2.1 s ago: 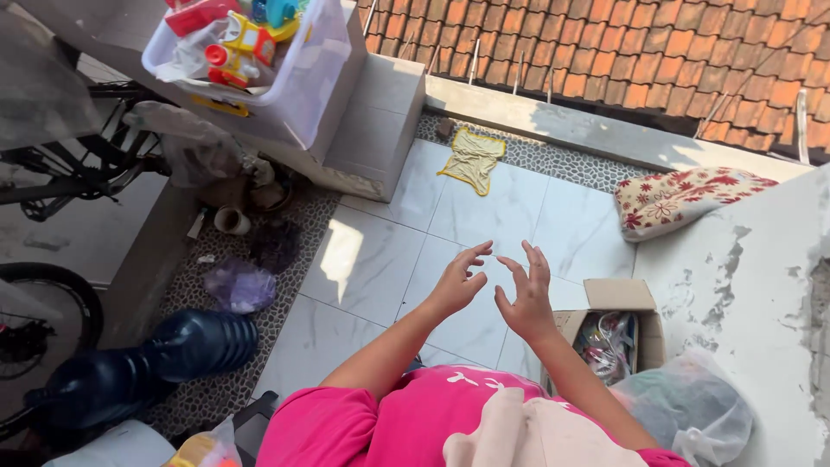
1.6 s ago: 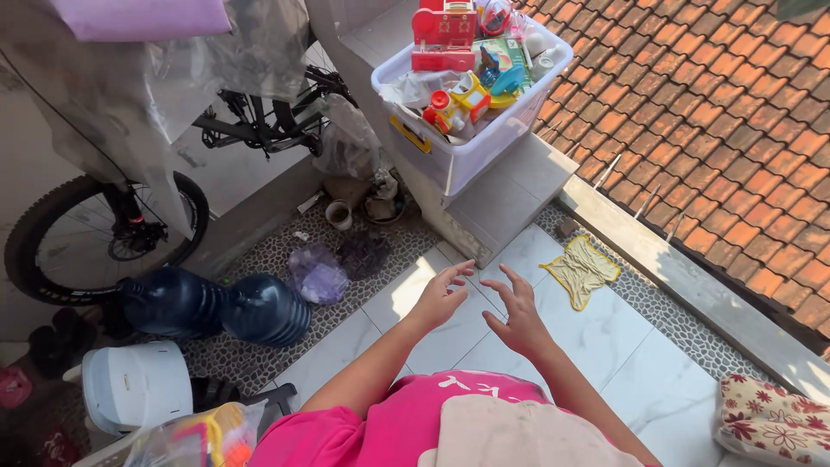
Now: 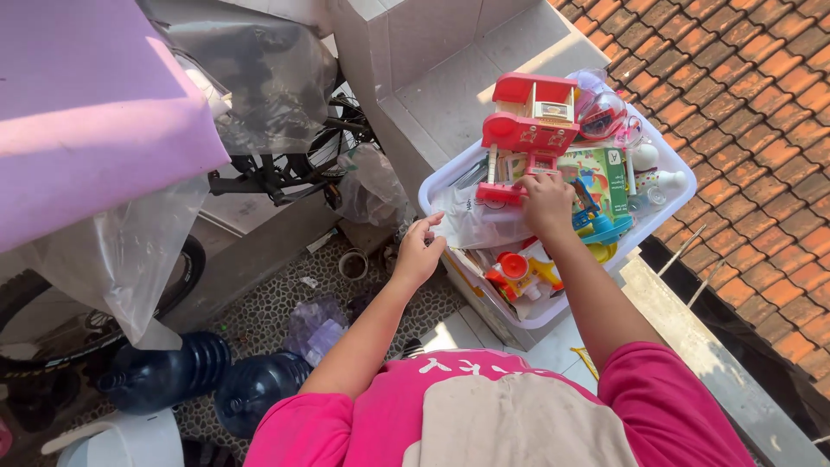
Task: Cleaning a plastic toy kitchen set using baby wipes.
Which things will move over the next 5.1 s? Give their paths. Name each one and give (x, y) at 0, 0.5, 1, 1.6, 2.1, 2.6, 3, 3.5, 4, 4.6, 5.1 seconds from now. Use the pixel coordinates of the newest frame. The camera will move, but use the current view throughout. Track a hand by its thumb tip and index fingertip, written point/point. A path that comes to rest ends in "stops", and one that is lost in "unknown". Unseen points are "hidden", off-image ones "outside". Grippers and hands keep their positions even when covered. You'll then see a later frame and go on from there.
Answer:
pink and cream toy kitchen set: (529, 134) (466, 156) (403, 155) (434, 153) (438, 161) (409, 169) (404, 171) (404, 170) (395, 160) (456, 165) (413, 228)
left hand: (442, 240)/(442, 214) (403, 184)/(414, 183) (370, 183)/(373, 195) (403, 198)/(419, 216) (423, 219)/(435, 228) (400, 231)/(419, 254) (396, 237)/(415, 259) (397, 237)/(416, 259) (386, 231)/(401, 248) (451, 257)/(451, 237) (260, 317)/(297, 231)
right hand: (521, 202)/(518, 184) (485, 214)/(475, 197) (454, 235)/(437, 224) (503, 215)/(506, 214) (514, 223)/(518, 222) (496, 317)/(503, 243) (476, 311)/(503, 250) (473, 316)/(498, 253) (466, 313)/(486, 250) (530, 220)/(494, 195) (508, 229)/(474, 205)

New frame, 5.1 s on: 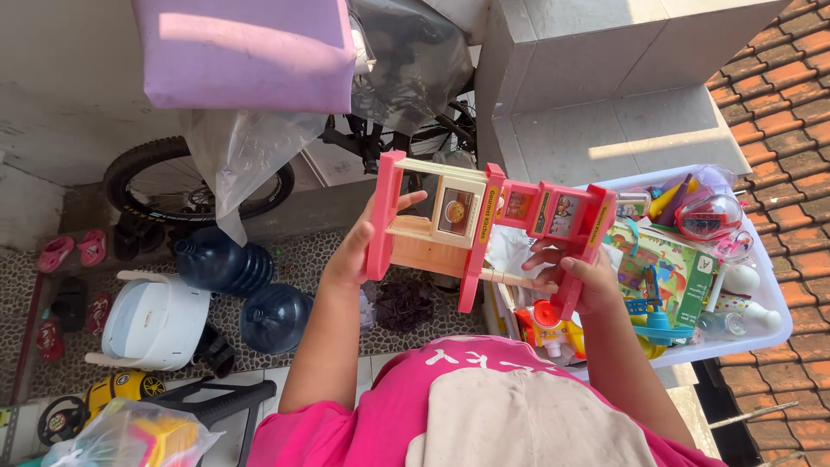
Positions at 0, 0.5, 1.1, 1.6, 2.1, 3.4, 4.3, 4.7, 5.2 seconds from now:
pink and cream toy kitchen set: (482, 227) (474, 227) (453, 220) (352, 273) (229, 365) outside outside outside outside
left hand: (345, 217)/(398, 173) (385, 243)/(388, 195) (361, 255)/(375, 219) (278, 336)/(302, 309) (168, 459)/(206, 414) outside outside outside outside
right hand: (570, 260)/(548, 228) (578, 217)/(568, 189) (611, 218)/(601, 176) (475, 281)/(459, 221) (358, 335)/(332, 293) outside outside outside outside

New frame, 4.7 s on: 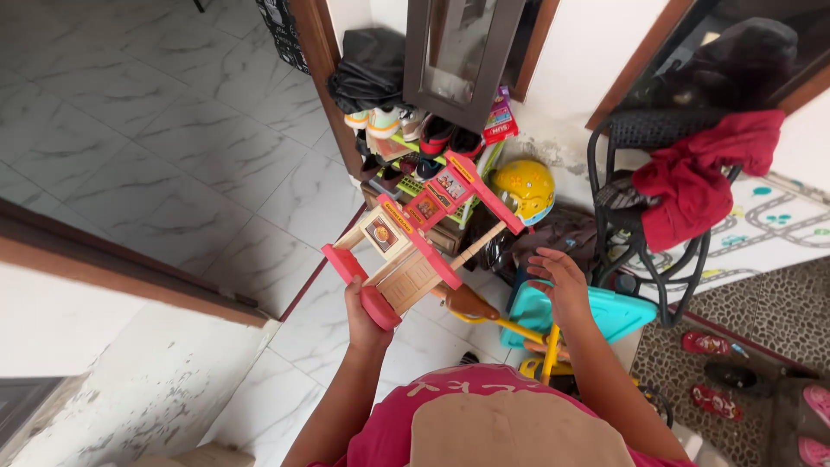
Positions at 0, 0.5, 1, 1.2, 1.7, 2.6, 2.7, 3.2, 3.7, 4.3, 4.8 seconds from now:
pink and cream toy kitchen set: (415, 236) (399, 162) (412, 132) (414, 129) (411, 120) (464, 266) (458, 269) (429, 183) (408, 178) (415, 184) (413, 184)
purple and white baby wipes pack: (499, 109) (499, 109) (499, 109) (540, 104) (577, 45) (417, 207) (405, 209) (372, 204) (358, 203) (366, 216) (366, 220)
left hand: (355, 278)/(381, 268) (333, 196)/(361, 186) (345, 160)/(373, 156) (347, 156)/(375, 153) (348, 154)/(357, 135) (395, 220)/(398, 187) (372, 218)/(394, 191) (401, 241)/(381, 198) (394, 239)/(360, 192) (398, 249)/(371, 196) (399, 241)/(369, 193)
right hand: (549, 261)/(541, 252) (541, 156)/(537, 150) (541, 134)/(537, 136) (546, 123)/(547, 124) (601, 114)/(605, 113) (492, 207)/(494, 197) (486, 205)/(489, 195) (405, 247)/(407, 211) (422, 229)/(414, 219) (421, 233)/(423, 228) (423, 240)/(427, 230)

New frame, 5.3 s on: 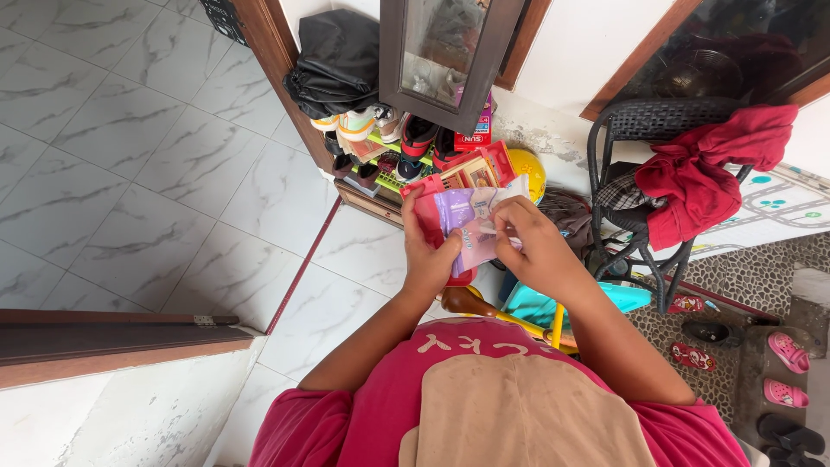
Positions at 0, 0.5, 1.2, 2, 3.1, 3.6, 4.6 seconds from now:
pink and cream toy kitchen set: (467, 176) (465, 180) (463, 178) (454, 165) (461, 174) (469, 172) (470, 168)
purple and white baby wipes pack: (481, 221) (484, 223) (505, 209) (482, 193) (495, 204) (505, 206) (489, 210)
white baby wipe: hidden hidden hidden (448, 230) (453, 259) (499, 248) hidden
left hand: (458, 234)/(423, 186) (461, 234)/(425, 190) (465, 232)/(425, 193) (463, 217)/(411, 180) (466, 219)/(426, 185) (473, 220)/(435, 181) (467, 225)/(427, 182)
right hand: (500, 240)/(502, 229) (519, 237)/(518, 232) (429, 273)/(431, 259) (478, 240)/(474, 209) (483, 244)/(468, 245) (526, 249)/(520, 249) (502, 272)/(501, 223)

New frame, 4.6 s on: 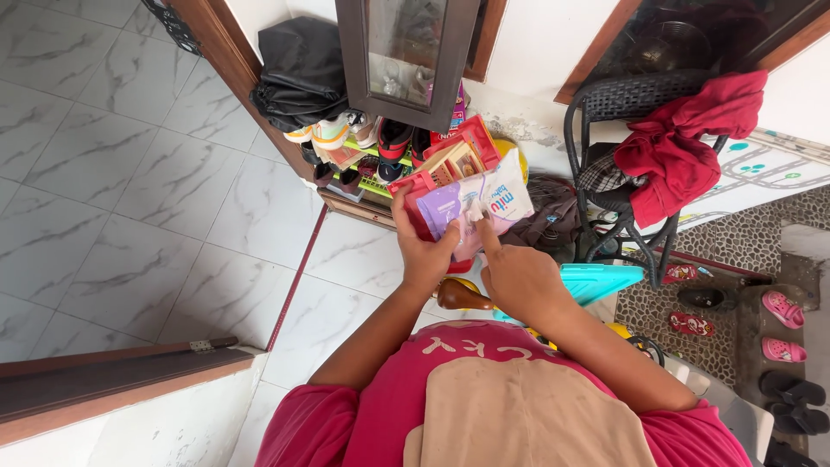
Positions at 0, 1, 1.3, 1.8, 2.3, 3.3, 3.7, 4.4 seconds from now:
pink and cream toy kitchen set: (454, 166) (464, 175) (455, 177) (444, 174) (454, 188) (424, 201) (415, 206) (458, 194)
purple and white baby wipes pack: (475, 208) (485, 217) (479, 214) (458, 213) (465, 226) (485, 94) (475, 110) (477, 109)
white baby wipe: hidden hidden hidden (503, 273) (526, 286) hidden hidden (508, 143)
left hand: (454, 224)/(411, 183) (460, 240)/(418, 192) (446, 240)/(407, 194) (425, 232)/(389, 197) (430, 231)/(403, 197) (403, 219)/(367, 197) (393, 227)/(357, 210) (411, 235)/(376, 194)
right hand: (490, 269)/(488, 220) (492, 268)/(480, 233) (492, 275)/(463, 242) (505, 263)/(507, 219) (514, 235)/(512, 228) (508, 112)/(492, 87) (498, 129)/(474, 117) (532, 138)/(540, 120)

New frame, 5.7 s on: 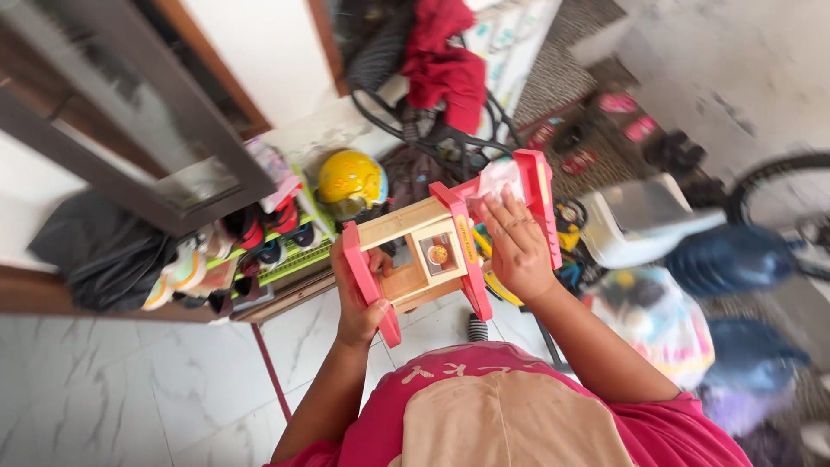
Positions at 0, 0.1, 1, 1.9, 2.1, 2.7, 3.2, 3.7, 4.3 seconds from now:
pink and cream toy kitchen set: (458, 243) (465, 238) (571, 280) (728, 304) (762, 298) outside outside outside outside
white baby wipe: (498, 182) (501, 183) (699, 326) outside outside outside outside outside outside
left hand: (384, 299)/(351, 230) (389, 286)/(367, 215) (478, 246)/(518, 193) (643, 233)/(686, 231) (686, 214)/(716, 225) (811, 302)/outside outside outside outside
right hand: (501, 230)/(485, 206) (484, 235)/(482, 214) (693, 358)/(746, 335) (826, 460)/outside (792, 458)/(790, 453) outside outside outside outside

